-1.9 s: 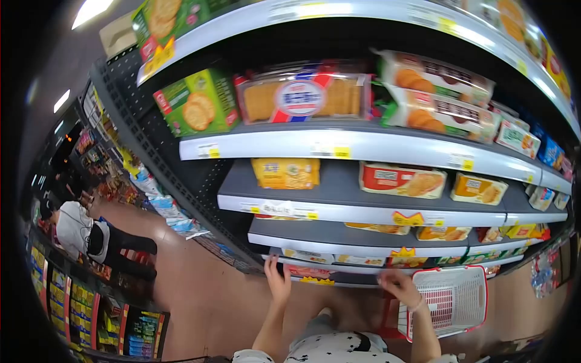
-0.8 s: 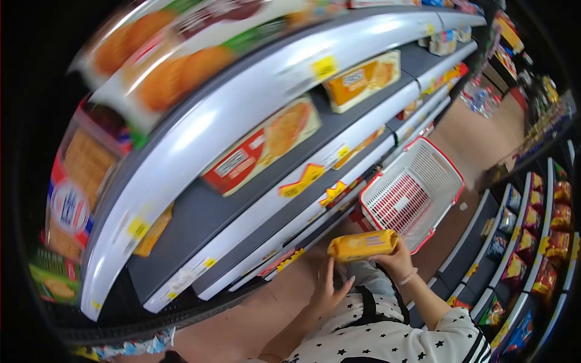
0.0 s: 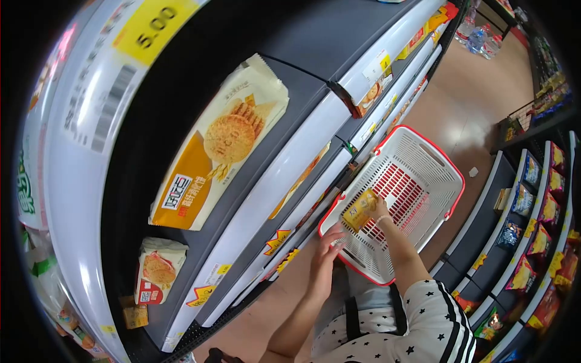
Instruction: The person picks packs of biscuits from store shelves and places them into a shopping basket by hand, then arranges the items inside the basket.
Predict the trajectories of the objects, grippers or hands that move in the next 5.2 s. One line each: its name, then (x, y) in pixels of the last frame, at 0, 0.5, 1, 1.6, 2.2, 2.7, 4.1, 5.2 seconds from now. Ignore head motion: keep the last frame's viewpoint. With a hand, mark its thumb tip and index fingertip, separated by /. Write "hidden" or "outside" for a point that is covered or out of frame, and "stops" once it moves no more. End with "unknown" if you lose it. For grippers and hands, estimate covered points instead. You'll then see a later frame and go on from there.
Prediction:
yellow cracker pack: (134, 313) (134, 313) hidden hidden (161, 339) (352, 258) (361, 210) (361, 210)
red and cream biscuit pack: (159, 271) (159, 271) (159, 271) (159, 271) (159, 271) (159, 271) (159, 271) (361, 263)
right hand: (362, 215)/(375, 197) (389, 231)/(399, 219) (267, 284)/(264, 274) (148, 323)/(138, 314) (170, 352)/(149, 333) (358, 278)/(366, 253) (211, 299)/(193, 298) (389, 260)/(390, 229)

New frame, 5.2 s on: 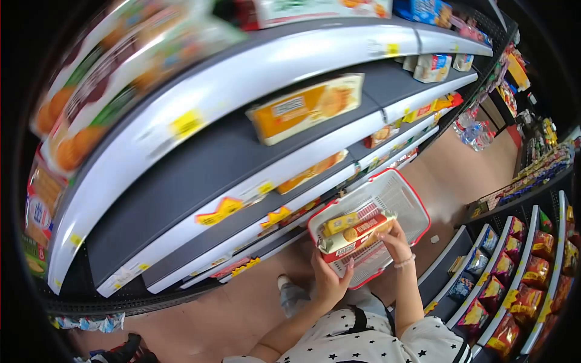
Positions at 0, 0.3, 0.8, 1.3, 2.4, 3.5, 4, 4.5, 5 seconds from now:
red and cream biscuit pack: (357, 236) (399, 221) (372, 213) (368, 210) (369, 215) stops
orange and cream biscuit pack: (308, 108) (308, 108) (308, 108) (308, 108) (354, 151) (363, 212) stops
left hand: (352, 264)/(320, 248) (387, 226)/(374, 224) (336, 255)/(312, 256) (331, 252)/(305, 254) (348, 166)/(296, 151) (376, 228)/(370, 226) (369, 248)/(364, 247) (393, 212)/(389, 209) (443, 79)/(432, 61)
right hand: (379, 236)/(381, 217) (415, 218)/(418, 214) (381, 206)/(384, 201) (377, 210)/(379, 207) (392, 154)/(396, 130) (389, 202)/(388, 204) (404, 210)/(399, 212) (435, 178)/(428, 177) (451, 76)/(456, 64)

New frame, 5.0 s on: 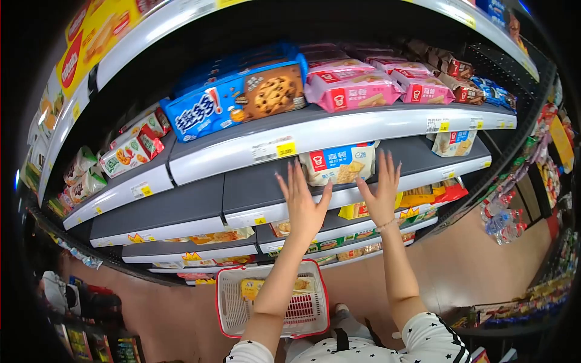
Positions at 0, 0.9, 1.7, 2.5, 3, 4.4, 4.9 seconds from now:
blue and white soda cracker pack: (340, 164) (271, 307) (258, 313) (261, 314) (265, 316) hidden hidden
blue and white soda cracker pack: hidden (337, 152) (337, 152) (337, 154) (353, 158) (261, 315) hidden
blue and white soda cracker pack: hidden hidden hidden hidden hidden (348, 130) (325, 142)
left hand: (328, 185)/(300, 162) (269, 316)/(252, 307) (254, 309)/(250, 314) (330, 152)/(300, 147) (348, 194)/(321, 168) (259, 313)/(250, 310) (316, 160)/(298, 144)
right hand: (363, 177)/(385, 155) (283, 316)/(286, 303) (281, 305)/(278, 299) (352, 157)/(375, 138) (363, 180)/(385, 159) (289, 311)/(286, 306) (362, 143)/(378, 128)

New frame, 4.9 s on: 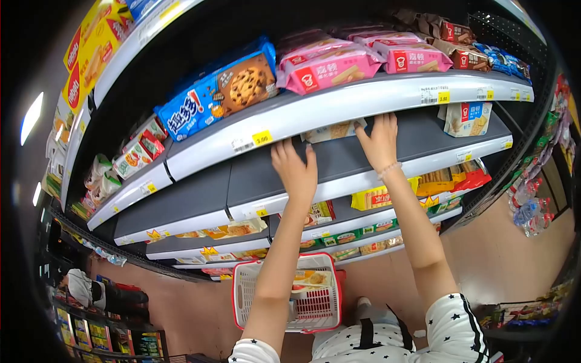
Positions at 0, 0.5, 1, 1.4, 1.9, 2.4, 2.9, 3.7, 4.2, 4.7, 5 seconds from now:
blue and white soda cracker pack: (333, 132) (334, 143) (342, 137) (319, 285) (314, 305) (313, 306) (313, 306) (313, 306) hidden hidden hidden
blue and white soda cracker pack: hidden hidden hidden (328, 113) (328, 113) hidden hidden (324, 259) (315, 305) (311, 303) (311, 302)
left hand: (309, 148)/(289, 133) (322, 147)/(301, 135) (328, 171)/(290, 149) (311, 296)/(300, 288) (309, 309)/(307, 313) (316, 279)/(318, 273) (312, 151)/(288, 139) (307, 293)/(280, 272) (302, 314)/(301, 311) (306, 316)/(304, 309) (345, 294)/(341, 292)
right hand: (358, 126)/(375, 108) (351, 127)/(357, 118) (349, 158)/(358, 140) (323, 289)/(333, 281) (317, 307)/(324, 302) (327, 264)/(324, 257) (361, 95)/(363, 84) (327, 265)/(333, 250) (311, 302)/(323, 300) (313, 303)/(319, 296) (411, 262)/(407, 259)

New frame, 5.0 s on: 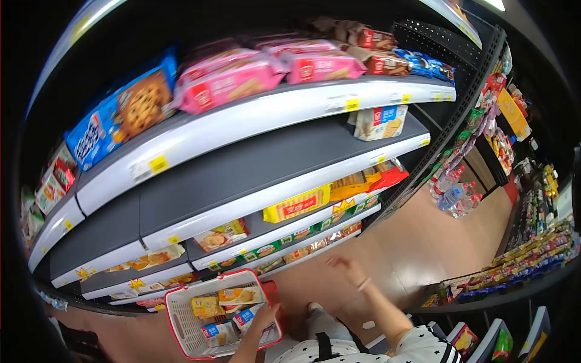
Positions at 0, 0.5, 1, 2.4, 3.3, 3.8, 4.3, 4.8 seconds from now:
blue and white soda cracker pack: (381, 123) (381, 123) (390, 156) (213, 334) stops
blue and white soda cracker pack: hidden hidden (370, 114) (370, 114) (374, 115) (376, 117) (359, 171) (216, 323)
left hand: (278, 307)/(274, 305) (377, 145)/(362, 119) (383, 193)/(358, 162) (219, 340)/(209, 336) (342, 142)/(330, 132) (341, 145)/(331, 134) (365, 206)/(330, 176) (236, 327)/(218, 330)
right hand: (336, 266)/(332, 264) (393, 133)/(402, 121) (386, 190)/(397, 170) (243, 330)/(242, 326) (389, 113)/(404, 101) (383, 117)/(393, 109) (392, 176)/(396, 169) (242, 320)/(251, 315)

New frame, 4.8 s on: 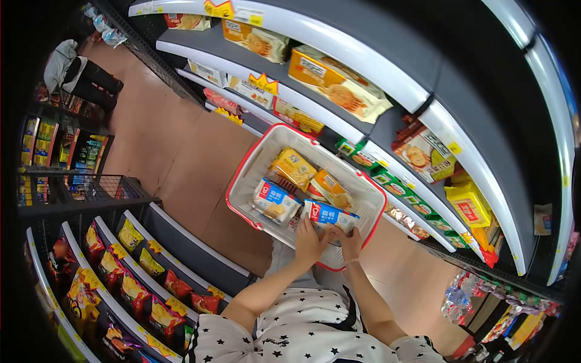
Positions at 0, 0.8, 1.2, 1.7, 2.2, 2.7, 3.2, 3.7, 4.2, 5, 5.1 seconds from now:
blue and white soda cracker pack: (330, 219) (345, 235) (427, 279) (427, 279) (427, 279) (427, 279) hidden hidden hidden hidden hidden
blue and white soda cracker pack: (543, 220) (543, 220) (542, 228) (541, 238) (539, 248) (452, 263) (324, 227) (318, 251) stops
left hand: (332, 232)/(307, 215) (329, 234)/(322, 216) (476, 249)/(486, 241) (533, 228)/(538, 217) (532, 228)/(535, 219) (447, 276)/(454, 252) (317, 231)/(307, 213) outside unknown
right hand: (336, 228)/(344, 230) (346, 236)/(361, 223) (501, 267)/(511, 268) (539, 228)/(543, 228) (546, 245)/(545, 242) (462, 276)/(460, 264) (326, 229)/(332, 226) (364, 264)/(372, 260) (337, 293)/(340, 293) unknown

